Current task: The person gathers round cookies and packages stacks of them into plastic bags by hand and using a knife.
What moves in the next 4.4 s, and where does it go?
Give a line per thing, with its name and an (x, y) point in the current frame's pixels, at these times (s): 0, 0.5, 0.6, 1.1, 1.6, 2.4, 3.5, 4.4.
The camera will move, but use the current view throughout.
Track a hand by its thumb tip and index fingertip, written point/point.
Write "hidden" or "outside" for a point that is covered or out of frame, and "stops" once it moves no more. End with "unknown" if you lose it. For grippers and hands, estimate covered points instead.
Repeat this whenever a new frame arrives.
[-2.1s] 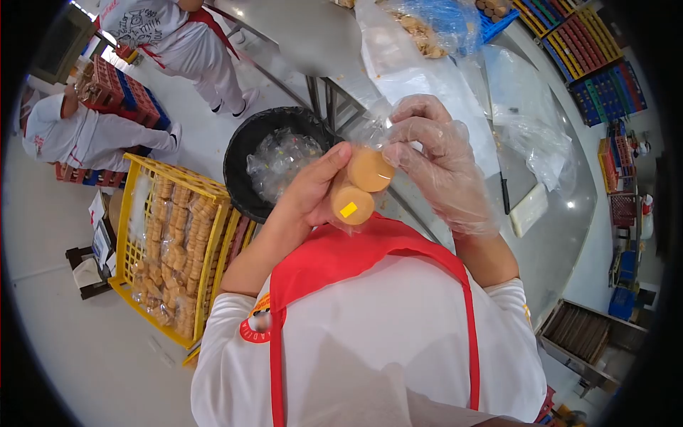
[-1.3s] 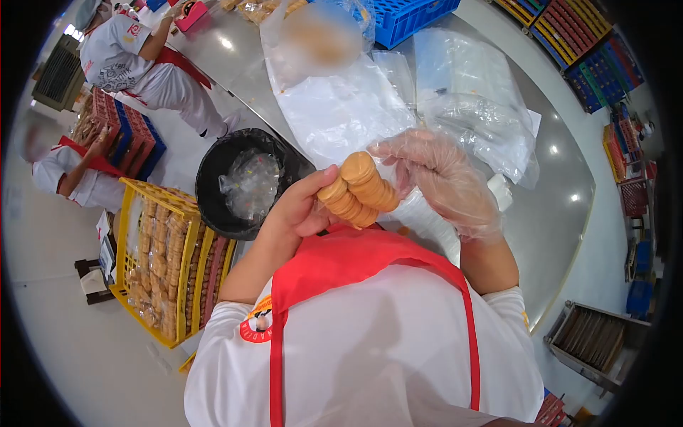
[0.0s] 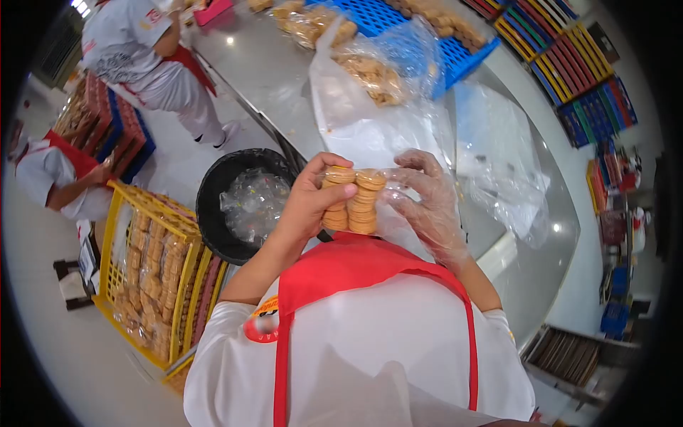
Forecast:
clear plastic bag of cookies: (357, 201) (375, 208) (379, 205) (393, 210) (361, 221) (371, 229) (338, 210) (370, 227)
round cookie: hidden (391, 183) (392, 183) (404, 189) (438, 178) (406, 186) stops
round cookie: hidden hidden hidden hidden (359, 205) (374, 223) (458, 191) (427, 192)
stack of round cookies: (364, 209) (375, 220) (378, 217) (389, 222) (367, 233) (383, 247) (351, 216) (375, 240)
left hand: (356, 188)/(349, 166) (366, 191)/(362, 171) (372, 192)/(366, 170) (383, 208)/(376, 176) (346, 219)/(344, 176) (361, 244)/(351, 189) (330, 205)/(323, 169) (362, 223)/(362, 182)
right hand: (385, 201)/(388, 174) (402, 201)/(401, 182) (403, 200)/(402, 183) (416, 205)/(418, 189) (440, 192)/(442, 178) (432, 241)/(427, 226) (461, 204)/(466, 186) (398, 237)/(385, 220)

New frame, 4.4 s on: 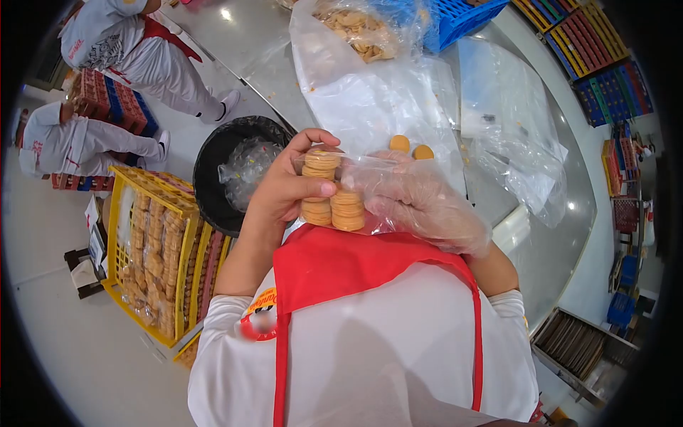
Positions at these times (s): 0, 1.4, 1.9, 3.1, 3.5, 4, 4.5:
clear plastic bag of cookies: (333, 192) (342, 171) (326, 132) (344, 107) stops
stack of round cookies: (348, 209) (367, 183) (450, 172) (426, 154) (408, 165) (369, 140) (349, 139)
left hand: (329, 188)/(334, 139) (361, 206)/(352, 136) (343, 163)/(320, 104) (403, 185)/(414, 125) (393, 191)/(400, 143) (375, 173)/(363, 116) (355, 159)/(331, 112)
right hand: (373, 205)/(355, 184) (376, 202)/(364, 162) (447, 183)/(460, 155) (414, 183)/(440, 129) (401, 194)/(415, 137) (474, 188)/(479, 177) (478, 212)/(478, 201)

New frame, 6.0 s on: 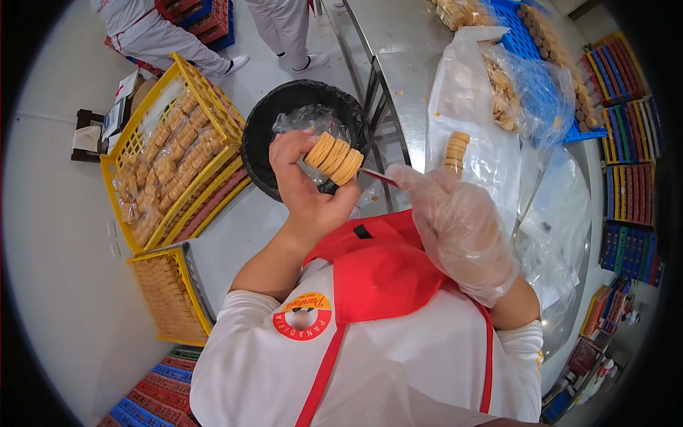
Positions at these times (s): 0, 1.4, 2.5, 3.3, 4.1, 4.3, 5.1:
stack of round cookies: (334, 158) (361, 167) (412, 173) (460, 191) (441, 187) (407, 161) (338, 176)
black-handled knife: (382, 177) (412, 187) (491, 189) (494, 200) (482, 216) (450, 218) (390, 193)
left hand: (344, 173)/(314, 143) (359, 183)/(343, 149) (411, 201)/(412, 150) (461, 221)/(447, 166) (439, 220)/(447, 164) (411, 190)/(406, 134) (346, 199)/(337, 154)
right hand: (431, 202)/(404, 171) (440, 211)/(428, 194) (488, 205)/(482, 180) (473, 206)/(457, 180) (473, 223)/(458, 196) (452, 249)/(441, 225) (429, 213)/(411, 184)

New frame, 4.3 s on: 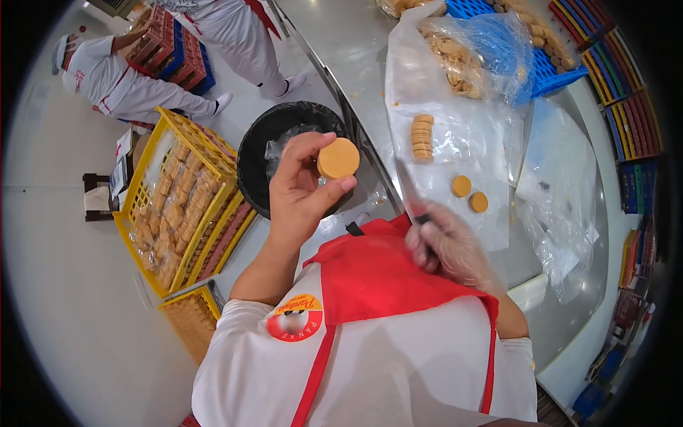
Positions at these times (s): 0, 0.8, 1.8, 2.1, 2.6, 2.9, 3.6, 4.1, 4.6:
stack of round cookies: (338, 159) (290, 189) (297, 191) (301, 189) (299, 190) (291, 192) (273, 200) (266, 202) (281, 200)
black-handled knife: (412, 203) (338, 193) (339, 187) (348, 176) (341, 187) (318, 202) (293, 202) (281, 203) (284, 198)
left hand: (352, 185)/(330, 136) (303, 208)/(283, 170) (309, 209)/(294, 171) (314, 209)/(299, 173) (311, 207)/(297, 172) (302, 208)/(287, 176) (284, 212)/(270, 185) (272, 212)/(260, 187) (282, 211)/(265, 189)
right hand: (421, 233)/(407, 212) (383, 202)/(353, 179) (391, 201)/(357, 179) (390, 204)/(364, 183) (382, 206)/(360, 186) (361, 207)/(340, 194) (325, 202)/(308, 193) (317, 205)/(296, 192) (315, 199)/(303, 189)

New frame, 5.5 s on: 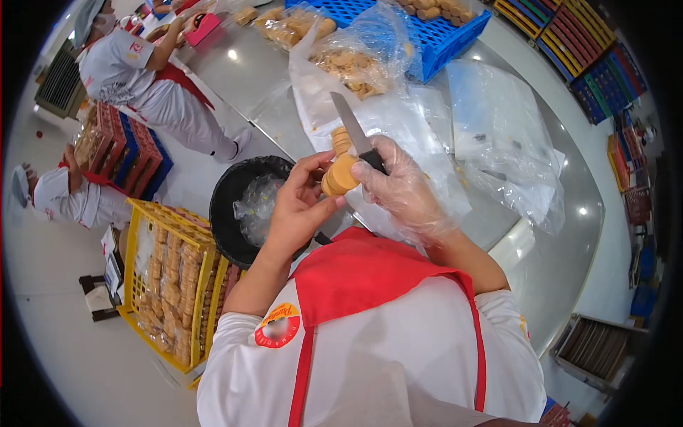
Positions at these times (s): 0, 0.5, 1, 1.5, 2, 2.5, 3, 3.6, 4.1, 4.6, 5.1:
stack of round cookies: (341, 175) (343, 176) (355, 180) (369, 174) (359, 188) (363, 188) (415, 135) (376, 181) (377, 195) (306, 173) (291, 181)
black-handled knife: (357, 137) (338, 161) (369, 163) (390, 149) (375, 161) (377, 164) (380, 164) (383, 163) (395, 175) (457, 170) (455, 172)
left hand: (345, 205)/(334, 156) (347, 196)/(347, 159) (340, 196)/(356, 161) (341, 193)/(359, 175) (365, 211)/(364, 174) (368, 208)/(365, 171) (305, 269)/(305, 261) (365, 204)/(362, 169) (373, 205)/(384, 189) (291, 179)/(311, 163) (280, 188)/(294, 171)
right hand: (357, 168)/(351, 152) (360, 178)/(356, 166) (372, 192)/(363, 160) (368, 180)/(367, 161) (373, 175)/(359, 183) (372, 182)/(362, 179) (415, 142)/(420, 132) (380, 198)/(378, 166) (414, 202)/(408, 186) (463, 198)/(470, 186) (503, 211)/(505, 205)

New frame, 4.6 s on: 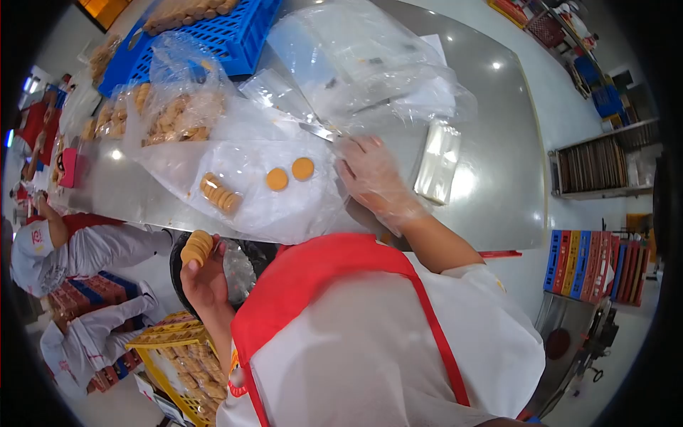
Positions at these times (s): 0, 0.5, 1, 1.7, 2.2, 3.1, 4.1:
stack of round cookies: (197, 249) (196, 260) (236, 260) (278, 227) (289, 226) (330, 181) (357, 156)
left hand: (189, 264)/(197, 235) (190, 275)/(193, 248) (253, 270)/(233, 252) (289, 287)/(288, 277) (282, 295)/(281, 292) (289, 305)/(285, 305) (274, 71)/(265, 73)
right hand: (343, 161)/(342, 143) (387, 149)/(385, 141) (243, 270)/(220, 249) (282, 221)/(262, 217) (297, 222)/(276, 219) (340, 173)/(319, 162) (363, 155)/(348, 141)

